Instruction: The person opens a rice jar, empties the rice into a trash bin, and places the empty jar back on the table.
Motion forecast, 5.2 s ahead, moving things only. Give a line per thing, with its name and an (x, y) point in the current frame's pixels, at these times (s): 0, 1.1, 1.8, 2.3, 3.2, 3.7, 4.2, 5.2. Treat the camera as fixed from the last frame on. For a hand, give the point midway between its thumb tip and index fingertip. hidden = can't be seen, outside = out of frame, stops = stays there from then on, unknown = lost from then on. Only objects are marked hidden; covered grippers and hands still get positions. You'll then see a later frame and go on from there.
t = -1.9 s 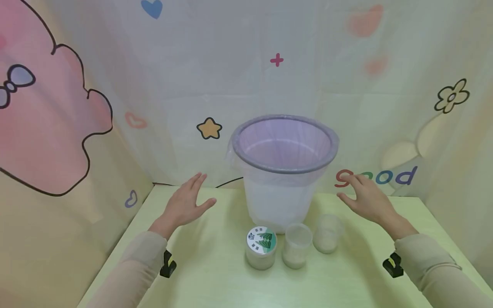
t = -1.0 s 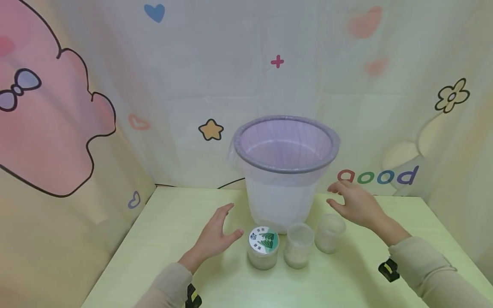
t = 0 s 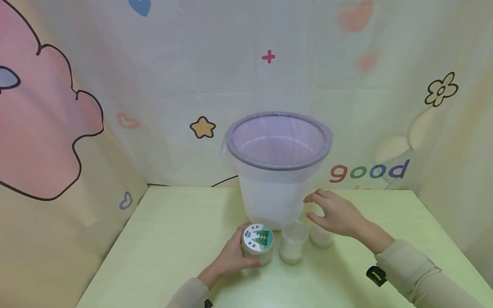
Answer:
clear plastic rice jar: (258, 252) (260, 248) (261, 245) (261, 242) stops
round white and green jar lid: (258, 238) (260, 234) (262, 230) (263, 227) (263, 225) (264, 224) (264, 224) (264, 228)
left hand: (256, 236) (260, 234) (262, 231) (264, 228) stops
right hand: (304, 205) (291, 211) (272, 217) (259, 218) (253, 221) (255, 223) (256, 224) (258, 230)

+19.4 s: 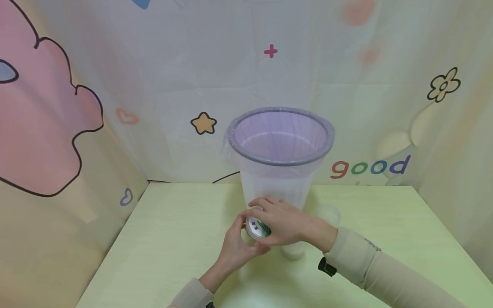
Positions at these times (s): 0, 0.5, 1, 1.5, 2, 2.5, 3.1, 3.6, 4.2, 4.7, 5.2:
clear plastic rice jar: (255, 235) (255, 237) (253, 235) (247, 232) (237, 227) (223, 219) (216, 215) (220, 217) (224, 221) stops
round white and green jar lid: (261, 224) (261, 226) (262, 223) (262, 222) (263, 224) (259, 230) (254, 240) (254, 253) stops
left hand: (263, 224) (263, 225) (261, 225) (255, 222) (244, 220) (228, 215) (221, 210) (223, 213) (227, 217) stops
right hand: (252, 223) (253, 226) (253, 224) (252, 222) (254, 224) (250, 229) (246, 238) (246, 249) (247, 251) (246, 246) (246, 245)

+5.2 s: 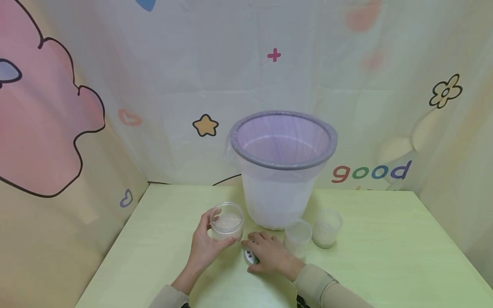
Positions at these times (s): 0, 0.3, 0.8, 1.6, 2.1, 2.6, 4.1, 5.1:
clear plastic rice jar: (227, 223) (227, 223) (225, 221) (218, 213) (213, 198) (207, 188) (200, 167) (198, 160)
left hand: (231, 219) (231, 219) (228, 217) (222, 209) (217, 196) (212, 185) (205, 163) (204, 157)
right hand: (246, 248) (246, 249) (245, 248) (250, 235) (254, 216) (257, 197) (318, 126) (330, 136)

